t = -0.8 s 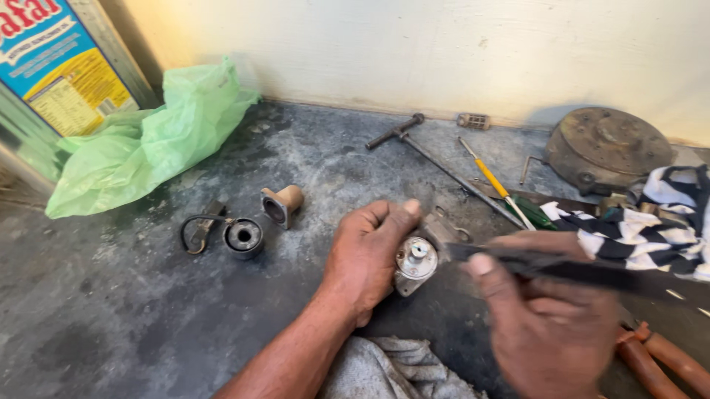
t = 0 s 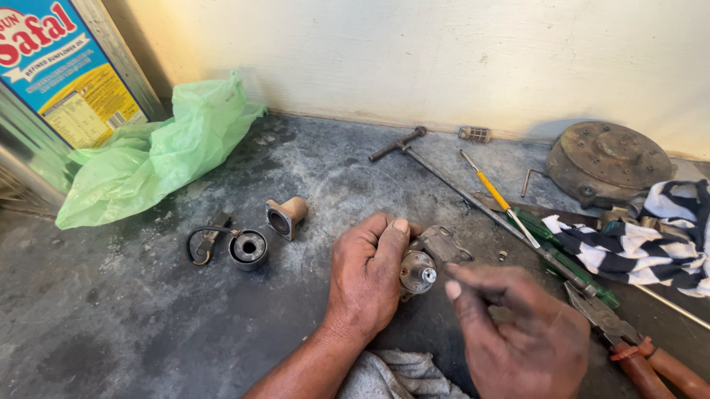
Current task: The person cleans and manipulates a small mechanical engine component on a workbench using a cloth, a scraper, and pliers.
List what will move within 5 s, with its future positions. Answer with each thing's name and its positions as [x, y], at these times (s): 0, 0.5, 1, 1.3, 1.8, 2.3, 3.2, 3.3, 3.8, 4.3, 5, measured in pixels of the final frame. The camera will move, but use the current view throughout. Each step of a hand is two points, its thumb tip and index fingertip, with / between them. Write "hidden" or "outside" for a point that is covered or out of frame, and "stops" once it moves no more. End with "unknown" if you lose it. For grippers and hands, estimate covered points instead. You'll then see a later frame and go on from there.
small metal valve body: [426, 262] [430, 265] [441, 275] [453, 287] [484, 318] [484, 318] [484, 318] [484, 318] [484, 318] [489, 294] [455, 295]
flat metal scraper blade: [531, 264] [517, 255] [532, 223] [547, 239] hidden hidden hidden [661, 333] [600, 244] [602, 235] [564, 233]
left hand: [400, 221]/[413, 239] [415, 226]/[422, 230] [437, 231]/[422, 207] [517, 277]/[510, 227] [606, 342]/[603, 291] [597, 335]/[576, 272] [540, 282]/[507, 205] [521, 259]/[489, 188] [483, 319]/[428, 212] [450, 322]/[464, 238] [454, 330]/[446, 247]
right hand: [459, 286]/[462, 272] [475, 264]/[480, 255] [482, 252]/[482, 250] [494, 267]/[488, 246] [458, 244]/[464, 227] [456, 249]/[463, 232] [474, 241]/[472, 229] [534, 232]/[517, 219] [619, 231]/[600, 232] [587, 233]/[589, 228] [515, 249]/[532, 229]

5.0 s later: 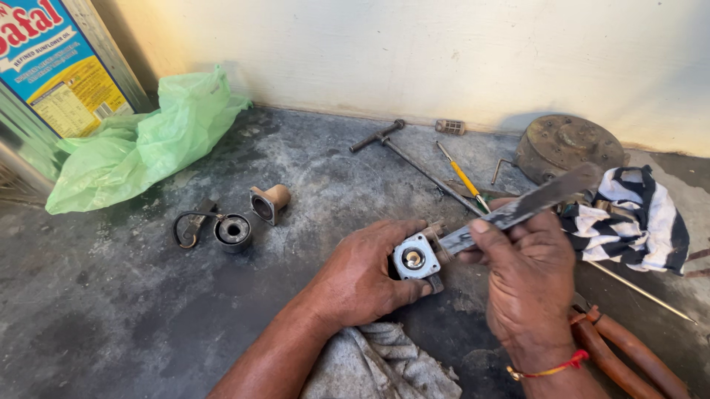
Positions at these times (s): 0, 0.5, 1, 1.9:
small metal valve body: [418, 258] [416, 239] [430, 240] [402, 205]
left hand: [424, 296]/[419, 224] [412, 274]/[423, 213] [414, 281]/[440, 219] [378, 192]/[420, 205]
right hand: [478, 223]/[493, 206] [484, 218]/[493, 220] [496, 219]/[493, 215] [498, 219]/[490, 213]

